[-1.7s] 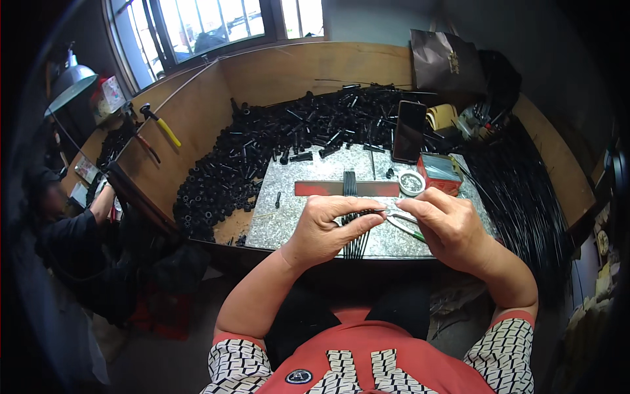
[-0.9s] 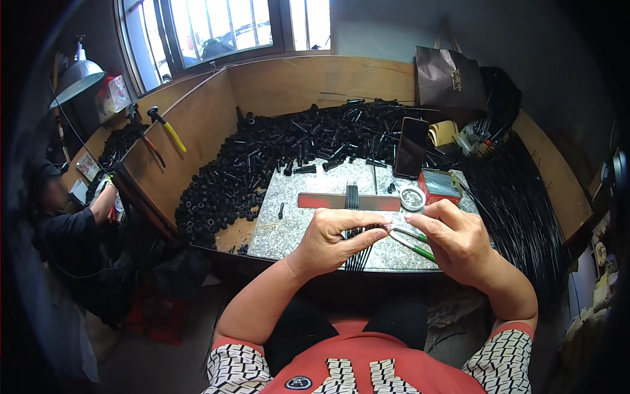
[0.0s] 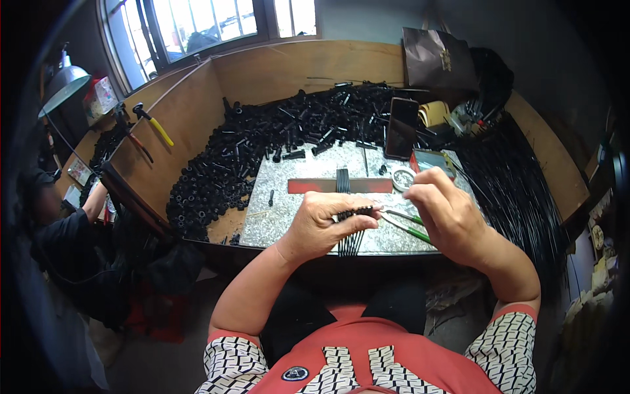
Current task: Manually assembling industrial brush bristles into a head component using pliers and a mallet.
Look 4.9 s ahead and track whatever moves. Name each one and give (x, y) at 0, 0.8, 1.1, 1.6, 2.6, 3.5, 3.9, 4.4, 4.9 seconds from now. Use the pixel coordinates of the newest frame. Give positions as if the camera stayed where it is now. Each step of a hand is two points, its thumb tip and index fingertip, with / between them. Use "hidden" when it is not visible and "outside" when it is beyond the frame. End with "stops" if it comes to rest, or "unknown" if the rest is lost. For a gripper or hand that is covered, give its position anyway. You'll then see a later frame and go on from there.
bundle of black umbrella ribs: (349, 242) (354, 246) (356, 223) (372, 224) (317, 229) (377, 216) (363, 239) (370, 248) (378, 239)
thin metal wire: (393, 204) (382, 214) (343, 215) (361, 229) (382, 247) (380, 248) (379, 248) (388, 257) hidden
left hand: (372, 223)/(380, 207) (378, 240)/(379, 213) (376, 246)/(378, 223) (357, 271)/(362, 225) (287, 209)/(297, 213) (360, 274)/(367, 264) (346, 231)/(333, 197) (377, 221)/(388, 192) (389, 228)/(383, 185)
right hand: (420, 200)/(407, 181) (408, 217)/(397, 205) (377, 225)/(365, 198) (393, 178)/(393, 169) (336, 263)/(324, 258) (357, 237)/(361, 239) (342, 270)/(344, 266) (346, 275)/(346, 277) (366, 261)/(344, 254)

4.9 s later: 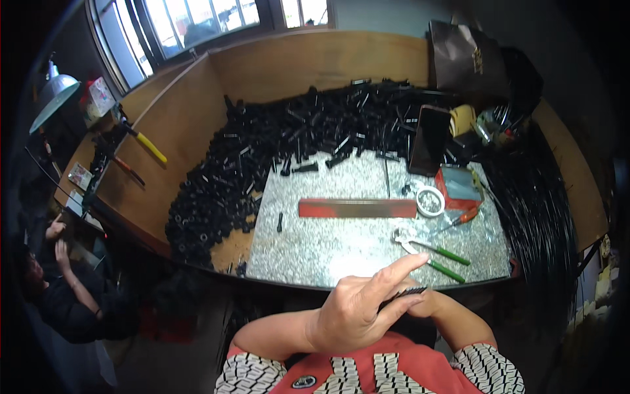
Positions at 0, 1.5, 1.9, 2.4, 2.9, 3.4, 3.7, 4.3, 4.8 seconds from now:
bundle of black umbrella ribs: (402, 295) (377, 267) (377, 267) (376, 265) stops
long black plastic runner sleeve: hidden hidden hidden hidden hidden (241, 165) (259, 177) (297, 217) (280, 217)
short black plastic notch cap: hidden hidden hidden hidden hidden (229, 162) (250, 175) (284, 215) (285, 210)
left hand: (417, 297)/(418, 254) (251, 199)/(251, 199) (252, 182)/(249, 176) (239, 173)/(240, 164) (245, 175)/(247, 172) (235, 155)/(237, 151) (238, 166)/(257, 162) (287, 207)/(294, 196) (296, 213)/(286, 202)
right hand: (385, 310)/(361, 296) (373, 273)/(369, 282) stops

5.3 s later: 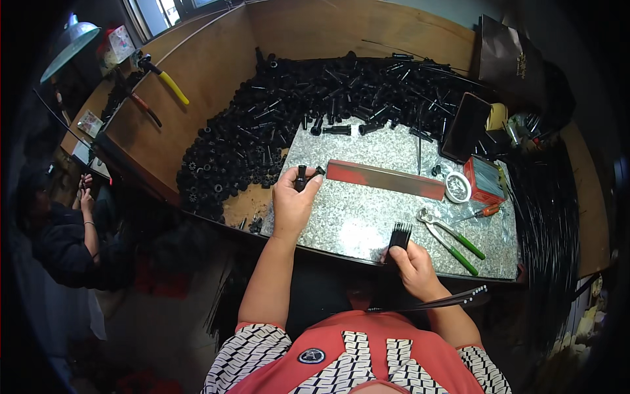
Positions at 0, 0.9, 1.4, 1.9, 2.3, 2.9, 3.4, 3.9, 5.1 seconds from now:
thin metal wire: hidden (404, 229) (399, 230) (397, 226) (396, 225) (395, 224) stops
long black plastic runner sleeve: (300, 179) (348, 199) (363, 203) (352, 208) stops
short black plastic notch cap: (316, 173) (369, 199) (386, 206) (377, 210) (380, 210) (380, 210) (382, 210) (382, 211) (378, 213)
left hand: (319, 177)/(315, 175) (372, 195)/(367, 185) (389, 203)/(384, 191) (376, 205)/(375, 192) (378, 206)/(380, 194) (379, 207)/(381, 193) (378, 208)/(380, 194) (381, 208)/(381, 197) (376, 206)/(375, 201)

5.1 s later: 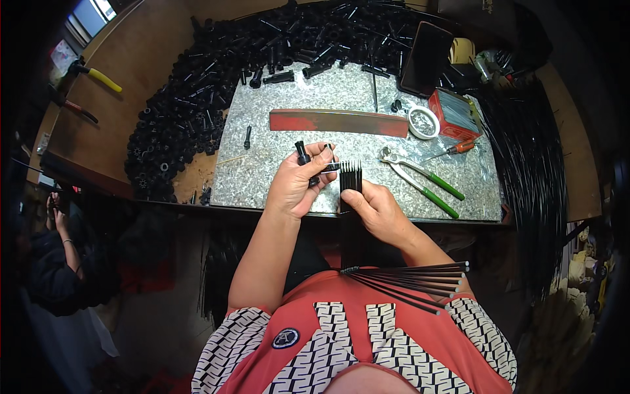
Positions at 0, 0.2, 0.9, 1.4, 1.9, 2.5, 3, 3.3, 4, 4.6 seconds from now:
long black plastic runner sleeve: (304, 160) (304, 159) (299, 158) (297, 158) (296, 157) (295, 157) (295, 159) (296, 159) (295, 162) (290, 160)
short black plastic notch cap: (331, 159) (331, 158) (325, 157) (320, 156) (317, 155) (323, 155) (324, 156) (324, 157) (323, 155) (319, 153)
left hand: (327, 151)/(327, 146) (325, 151)/(324, 147) (323, 150)/(317, 145) (321, 149)/(316, 142) (320, 148)/(315, 142) (318, 148)/(315, 142) (318, 149)/(318, 143) (318, 150)/(318, 142) (316, 150)/(321, 141) (311, 149)/(312, 138)

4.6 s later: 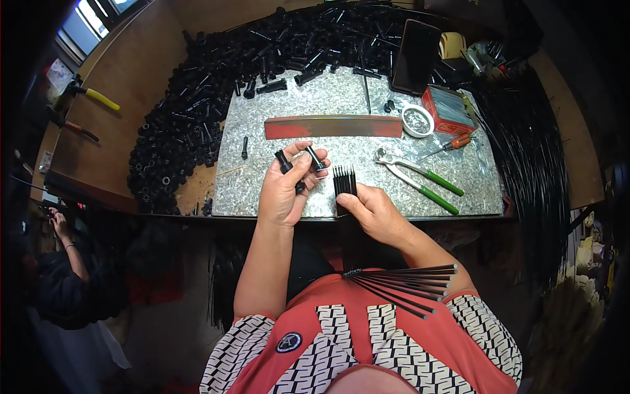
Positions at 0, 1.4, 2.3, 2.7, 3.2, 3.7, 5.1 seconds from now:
thin metal wire: (340, 173) (338, 174) (333, 170) (330, 171) (330, 172) (330, 173) (325, 174)
long black plastic runner sleeve: (286, 167) (287, 167) (287, 169) (290, 169) (294, 170) (295, 182) (295, 181)
short black plastic notch cap: (315, 159) (318, 159) (314, 162) (318, 164) (324, 165) (325, 166) (320, 167)
left hand: (307, 156)/(307, 145) (310, 158)/(310, 143) (308, 161)/(309, 144) (312, 160)/(314, 147) (317, 164)/(320, 150) (317, 178)/(325, 165) (327, 182)/(322, 164)
right hand: (340, 196)/(346, 204) (341, 196)/(343, 204) (339, 197)/(345, 206) (339, 197)/(342, 204) (339, 199)/(339, 205) (338, 199)/(330, 195) (334, 205)/(338, 205)

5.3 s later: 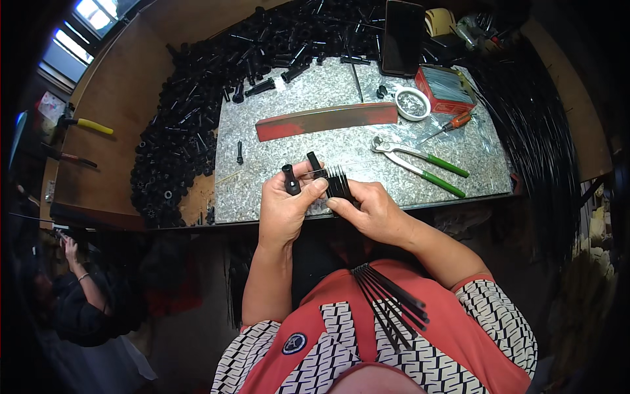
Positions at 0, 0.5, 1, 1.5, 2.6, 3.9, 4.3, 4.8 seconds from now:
thin metal wire: (321, 170) (322, 171) (321, 173) (322, 172) (320, 171) (321, 174) (338, 168) (336, 169)
long black plastic runner sleeve: (291, 182) (291, 182) (288, 182) (289, 181) (288, 182) (285, 188) (299, 192) (297, 199)
left hand: (325, 181)/(320, 163) (323, 183)/(318, 164) (320, 185)/(317, 165) (318, 184)/(317, 165) (322, 183)/(315, 162) (314, 184)/(315, 164) (321, 185)/(325, 167) (307, 182)/(319, 172)
right hand: (332, 204)/(337, 200) (333, 205)/(336, 200) (333, 205)/(335, 199) (335, 203)/(334, 199) (331, 205)/(333, 199) (330, 207)/(333, 206) (333, 205)/(346, 210) (327, 207)/(347, 211)

